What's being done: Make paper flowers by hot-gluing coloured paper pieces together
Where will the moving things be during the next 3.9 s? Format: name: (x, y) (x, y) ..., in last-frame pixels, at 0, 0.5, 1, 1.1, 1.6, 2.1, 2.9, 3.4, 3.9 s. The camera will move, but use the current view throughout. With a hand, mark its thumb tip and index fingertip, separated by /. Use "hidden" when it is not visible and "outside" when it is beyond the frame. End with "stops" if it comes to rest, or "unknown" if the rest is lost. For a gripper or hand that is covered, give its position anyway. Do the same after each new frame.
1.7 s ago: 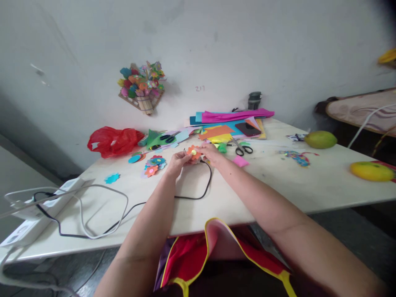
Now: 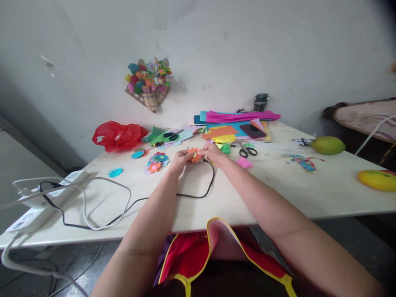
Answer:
orange paper flower with yellow centre: (195, 154) (195, 155) (196, 156) (196, 155) (195, 151) (196, 151) (196, 151) (170, 143) (155, 165)
left hand: (196, 152)/(196, 155) (197, 153)/(197, 156) (197, 153)/(197, 156) (197, 153)/(197, 156) (194, 148)/(194, 154) (195, 149)/(193, 156) (196, 148)/(193, 156) (167, 144)/(169, 151) (152, 151)/(150, 153)
right hand: (198, 153)/(199, 155) (197, 154)/(199, 156) (198, 153)/(199, 156) (198, 153)/(199, 156) (200, 149)/(201, 151) (196, 148)/(203, 153) (195, 149)/(198, 152) (205, 141)/(205, 146) (217, 139)/(216, 139)

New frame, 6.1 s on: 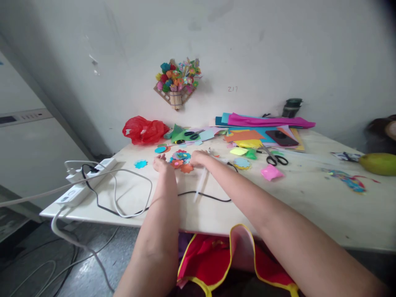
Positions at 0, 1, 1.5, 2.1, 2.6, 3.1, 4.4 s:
orange paper flower with yellow centre: (187, 167) (186, 167) (188, 159) (190, 149) (183, 148) (185, 154) (185, 154)
left hand: (161, 155)/(163, 154) (157, 156)/(161, 154) (161, 148)/(166, 151) (186, 146)/(182, 144) (178, 146)/(176, 146) (161, 144)/(169, 151) (168, 139)/(172, 141)
right hand: (191, 166)/(192, 161) (189, 171)/(191, 171) unknown

